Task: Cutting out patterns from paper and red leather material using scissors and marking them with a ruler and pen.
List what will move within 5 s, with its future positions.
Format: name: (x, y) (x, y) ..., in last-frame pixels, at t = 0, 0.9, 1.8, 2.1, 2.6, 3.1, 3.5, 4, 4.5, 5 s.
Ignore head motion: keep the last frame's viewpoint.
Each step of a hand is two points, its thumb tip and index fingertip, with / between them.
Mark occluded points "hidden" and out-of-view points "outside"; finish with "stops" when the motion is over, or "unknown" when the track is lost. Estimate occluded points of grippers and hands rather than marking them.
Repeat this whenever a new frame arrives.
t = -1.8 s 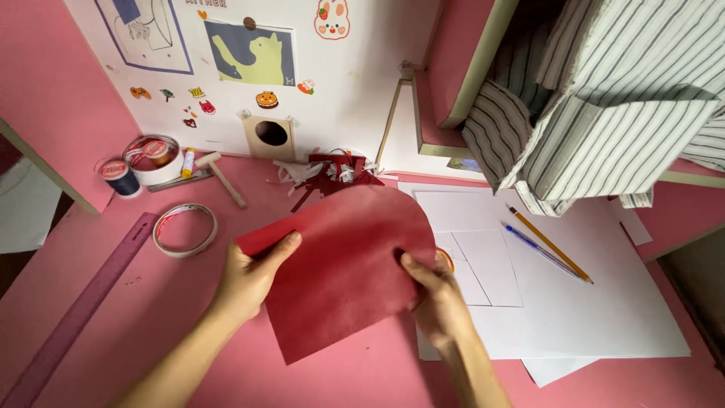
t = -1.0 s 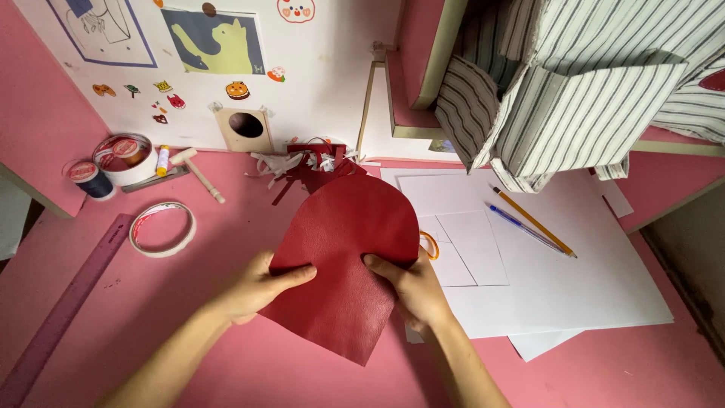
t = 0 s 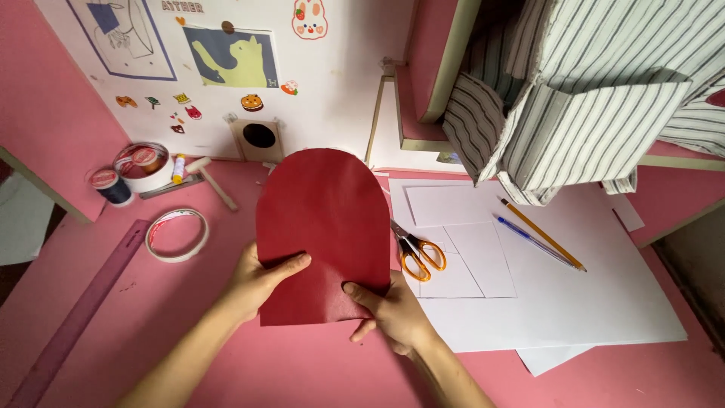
arch-shaped red leather pieces: (323, 240) (313, 268) (298, 318) (298, 285) (320, 258) (321, 261) (319, 261) (296, 235) (279, 217) (292, 229)
orange-handled scissors: (411, 245) (411, 245) (411, 245) (411, 245) (411, 245) (408, 245) (407, 246) (393, 239) (372, 264) (373, 278)
left hand: (308, 257)/(305, 246) (291, 248)/(288, 234) (320, 264)/(317, 225) (254, 220)/(238, 188) (299, 254)/(301, 234) (302, 262)/(302, 238) (295, 263)/(299, 241) (274, 242)/(273, 217) (257, 226)/(253, 225) (269, 237)/(267, 229)
right hand: (345, 286)/(340, 287) (342, 302)/(358, 314) (324, 327)/(318, 313) (331, 314)/(326, 305) (361, 270)/(347, 293) (417, 260)/(422, 244) (426, 271)/(424, 239) (414, 257)/(413, 240) (371, 270)/(362, 252) (372, 291)/(360, 243)

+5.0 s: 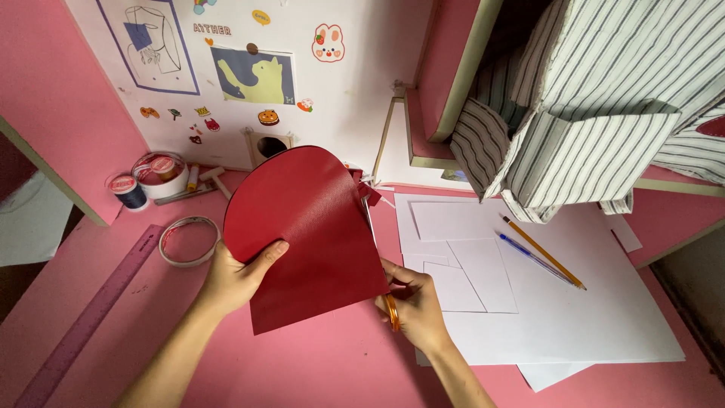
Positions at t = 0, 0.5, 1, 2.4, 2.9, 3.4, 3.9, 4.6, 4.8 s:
arch-shaped red leather pieces: (304, 238) (303, 238) (306, 242) (317, 253) stops
left hand: (282, 244)/(280, 237) (283, 243)/(279, 229) (287, 247)/(285, 236) (296, 255)/(295, 245) (296, 255)/(294, 246) (296, 256)/(292, 250) (296, 254)/(289, 253) (294, 263)/(299, 252) (294, 262)/(299, 252)
right hand: (377, 301)/(367, 253) (372, 294)/(365, 257) (371, 291)/(362, 261) (372, 280)/(367, 255) (371, 281)/(366, 257) (372, 288)/(373, 253) (373, 289)/(370, 253) (367, 282)/(372, 255) (368, 283)/(373, 257)

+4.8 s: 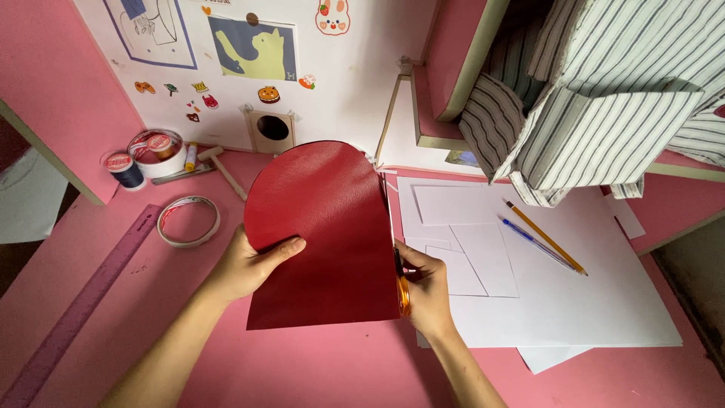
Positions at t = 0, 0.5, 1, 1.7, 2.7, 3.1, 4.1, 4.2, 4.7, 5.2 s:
arch-shaped red leather pieces: (321, 238) (322, 241) (320, 243) (316, 247) (315, 251) (309, 250) (309, 254) stops
left hand: (298, 243)/(302, 233) (300, 245)/(304, 232) (297, 248)/(303, 233) (295, 253)/(300, 232) (295, 254)/(302, 233) (292, 252)/(299, 227) (289, 256)/(296, 231) stops
right hand: (373, 266)/(378, 239) (376, 267)/(381, 242) (378, 264)/(380, 239) (387, 274)/(382, 262) (383, 269)/(383, 240) (384, 272)/(380, 241) (381, 271)/(380, 241) (382, 272)/(381, 241) (381, 274)/(374, 253) (379, 272)/(377, 244)

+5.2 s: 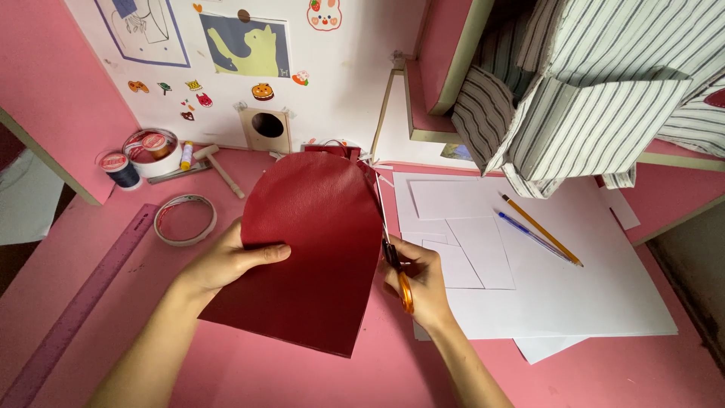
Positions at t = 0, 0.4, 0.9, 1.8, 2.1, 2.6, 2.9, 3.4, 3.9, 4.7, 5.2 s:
arch-shaped red leather pieces: (302, 253) (302, 254) (299, 259) (294, 264) (299, 273) (294, 274) (290, 274) (286, 275) (285, 282) (285, 288) (281, 290)
left hand: (285, 254)/(293, 230) (283, 255)/(291, 232) (285, 256)/(294, 236) (277, 259)/(287, 243) (283, 268)/(299, 247) (277, 266)/(292, 243) (277, 266)/(291, 245) (278, 269)/(292, 243) (272, 274)/(292, 244) (271, 281)/(293, 248) (267, 280)/(288, 247)
right hand: (375, 266)/(373, 239) (377, 265)/(374, 236) (377, 265)/(373, 237) (379, 273)/(372, 240) (379, 268)/(375, 237) (381, 274)/(376, 238) (381, 275)/(376, 238) (378, 276)/(373, 241) (376, 275)/(371, 243) (373, 277)/(367, 244) (378, 282)/(369, 245)

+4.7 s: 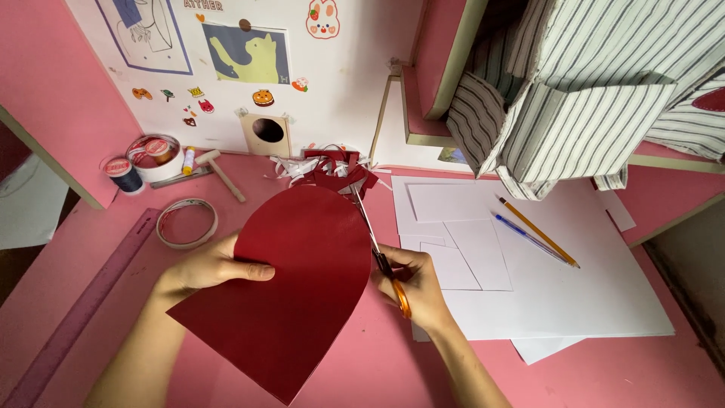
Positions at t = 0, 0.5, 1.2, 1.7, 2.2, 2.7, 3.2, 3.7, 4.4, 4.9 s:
arch-shaped red leather pieces: (284, 289) (281, 292) (304, 288) (312, 290) (315, 285) (316, 276) (385, 218) (414, 216) (410, 217) (368, 236)
orange-handled scissors: (379, 257) (378, 259) (404, 234) (404, 237) (405, 238) (404, 236) (453, 228) (473, 233) (471, 234) (440, 224)
left hand: (271, 283)/(292, 250) (268, 282)/(288, 250) (289, 278)/(306, 244) (283, 242)/(293, 248) (302, 236)/(310, 238) (301, 235)/(307, 230) (326, 265)/(322, 244) (319, 207)/(331, 201) (306, 196)/(317, 187) (291, 192)/(316, 179)
right hand: (371, 278)/(365, 246) (377, 283)/(367, 247) (382, 251)/(383, 228) (385, 256)/(384, 239) (387, 262)/(390, 238) (387, 256)/(385, 235) (429, 232)/(436, 225) (456, 235)/(458, 235) (457, 234)/(457, 235) (421, 237)/(420, 233)

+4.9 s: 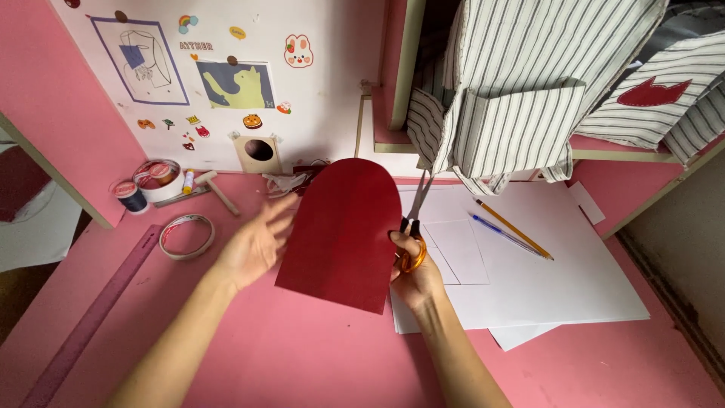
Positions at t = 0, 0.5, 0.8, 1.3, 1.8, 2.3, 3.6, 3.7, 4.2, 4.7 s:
arch-shaped red leather pieces: (343, 236) (283, 237) (285, 251) (270, 266) (256, 264) (264, 259) (269, 271) (266, 270) (278, 246) (308, 270)
orange-handled scissors: (412, 223) (417, 236) (409, 246) stops
left hand: (270, 198)/(295, 188) (268, 248)/(262, 223) (264, 263)/(262, 239) (253, 265)/(256, 228) (246, 226)/(255, 216) (254, 239)/(259, 234) (253, 272)/(272, 239) (247, 271)/(270, 235) (219, 240)/(232, 217) (287, 256)/(279, 243)
right hand: (390, 234)/(390, 231) (409, 256)/(428, 242) (348, 251)/(358, 221) (287, 259)/(290, 242) (286, 236)/(281, 213) (271, 261)/(280, 250) (253, 315)/(286, 232) (253, 312)/(282, 235) (287, 274)/(300, 236) (323, 256)/(324, 248)

